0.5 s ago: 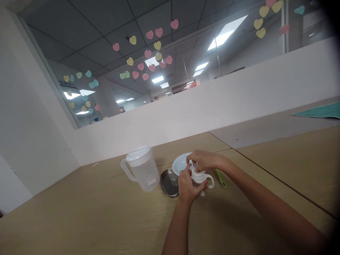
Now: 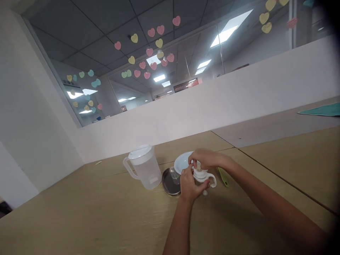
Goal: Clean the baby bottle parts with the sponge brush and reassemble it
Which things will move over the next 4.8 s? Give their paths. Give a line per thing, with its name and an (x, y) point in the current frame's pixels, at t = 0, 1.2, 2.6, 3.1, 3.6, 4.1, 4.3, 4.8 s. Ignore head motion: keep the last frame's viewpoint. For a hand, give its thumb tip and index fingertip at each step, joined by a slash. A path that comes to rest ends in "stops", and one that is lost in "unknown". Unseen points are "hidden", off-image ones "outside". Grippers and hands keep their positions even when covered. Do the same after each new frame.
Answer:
clear dome bottle cap: (175, 174) (175, 174) (171, 172) (167, 166) (180, 163) (195, 161) (197, 165) (197, 168)
left hand: (207, 180)/(194, 165) (207, 180)/(194, 163) (171, 171)/(170, 165) (171, 167)/(165, 163) (185, 170)/(171, 162) (207, 181)/(188, 159) (207, 180)/(188, 159) (209, 182)/(190, 161)
right hand: (205, 165)/(193, 168) (198, 169)/(192, 164) (192, 166)/(194, 166) (193, 157)/(191, 154) (189, 166)/(179, 158) (201, 166)/(191, 159) (204, 172)/(192, 166) (207, 170)/(192, 171)

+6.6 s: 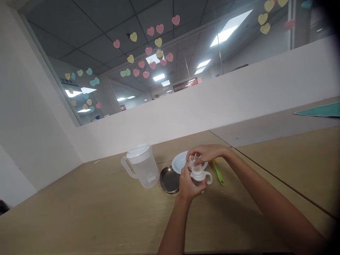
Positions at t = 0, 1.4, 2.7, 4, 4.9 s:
clear dome bottle cap: (195, 162) hidden hidden (184, 164) (184, 164)
white screw collar ring: (197, 171) (196, 171) (193, 145) (198, 149) (184, 163)
clear silicone nipple: (196, 165) hidden (194, 139) (200, 146) (185, 157)
weighted bottle straw: (201, 190) (201, 190) (195, 165) (189, 161) hidden
left hand: (203, 180)/(188, 160) (203, 179)/(192, 163) (196, 174)/(192, 164) (186, 169)/(191, 169) (187, 168)/(177, 158)
right hand: (195, 164)/(187, 161) (199, 173)/(192, 171) (193, 136)/(192, 134) (201, 144)/(198, 143) (182, 155)/(183, 155)

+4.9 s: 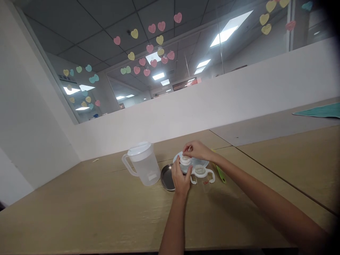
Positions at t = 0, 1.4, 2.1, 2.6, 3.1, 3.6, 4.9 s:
translucent plastic pitcher: (144, 164) (144, 164) (143, 161) (146, 156) (161, 156) (167, 154) (144, 161)
white screw collar ring: (185, 161) (183, 168) (189, 167) stops
left hand: (188, 166)/(178, 156) (184, 167)/(180, 165) (158, 164)/(139, 169) (156, 165)/(137, 165) (162, 169)/(156, 161) (166, 168)/(153, 161) (156, 167)/(135, 170)
right hand: (184, 153)/(184, 153) (200, 163)/(201, 161) (205, 158)/(206, 168) (204, 164)/(207, 174) stops

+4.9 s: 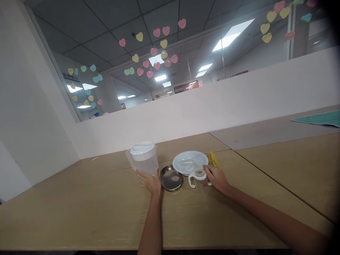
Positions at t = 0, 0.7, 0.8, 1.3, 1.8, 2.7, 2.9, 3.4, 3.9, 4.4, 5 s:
weighted bottle straw: hidden hidden hidden (185, 162) (183, 164) (181, 164) (175, 160) (167, 166) (172, 170) hidden hidden
yellow sponge brush with green handle: (214, 161) (214, 161) (214, 161) (214, 160) (215, 159) (198, 154) (193, 163) (200, 155) (204, 155) (202, 160) (199, 161)
left hand: (156, 168)/(136, 169) (180, 159)/(180, 158) (183, 159)/(184, 163) (183, 161)/(184, 161) (181, 163)/(181, 161) (179, 162)/(182, 162) (176, 161)/(177, 160) (163, 161)/(163, 161) (171, 167)/(171, 169) (171, 165)/(169, 165) (184, 164)/(184, 166)
right hand: (204, 166)/(207, 176) (208, 162)/(209, 168) (209, 162)/(209, 168) (212, 170)/(212, 172) (217, 165)/(216, 164) (208, 159)/(205, 157) (207, 164)/(203, 163) (214, 160)/(208, 158) (217, 161)/(211, 157) (214, 163)/(208, 161) (212, 164)/(205, 163)

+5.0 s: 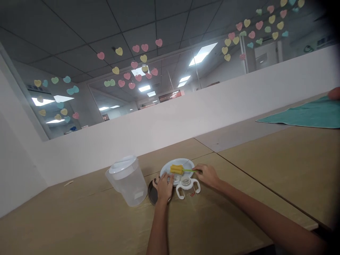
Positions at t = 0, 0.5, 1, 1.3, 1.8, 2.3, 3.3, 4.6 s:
clear dome bottle cap: (171, 175) (167, 176) (165, 174) (169, 173) (166, 174) (168, 173) (170, 170) (156, 182)
left hand: (172, 176)/(173, 178) (169, 175)/(171, 172) (167, 175)/(161, 167) (170, 178)/(167, 164) (168, 172)/(159, 166) (163, 172)/(165, 167) (171, 174)/(167, 166) (156, 184)/(155, 180)

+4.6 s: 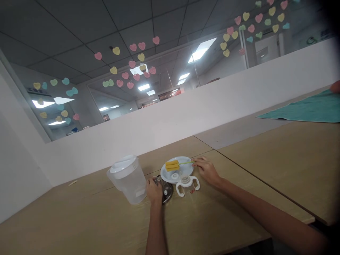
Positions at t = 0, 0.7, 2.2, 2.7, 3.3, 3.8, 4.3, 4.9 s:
white screw collar ring: (175, 176) (175, 176) (175, 176) (175, 176) (175, 176) (168, 179) (167, 174) (158, 176)
yellow sponge brush with green handle: (181, 164) (187, 160) (186, 165) (187, 160) (187, 169) (183, 172) (180, 166) (184, 164)
left hand: (156, 182)/(155, 178) (172, 175)/(175, 173) (172, 170)/(170, 169) (164, 176)/(165, 172) (157, 182)/(160, 180) (169, 178)/(169, 176) (167, 174)/(166, 168) (159, 177)/(159, 178)
right hand: (199, 165)/(191, 167) (203, 163)/(195, 163) (202, 162)/(197, 162) (203, 161)/(198, 161) (198, 168)/(194, 171) (198, 168)/(191, 170) (197, 164)/(193, 166) (200, 162)/(194, 163)

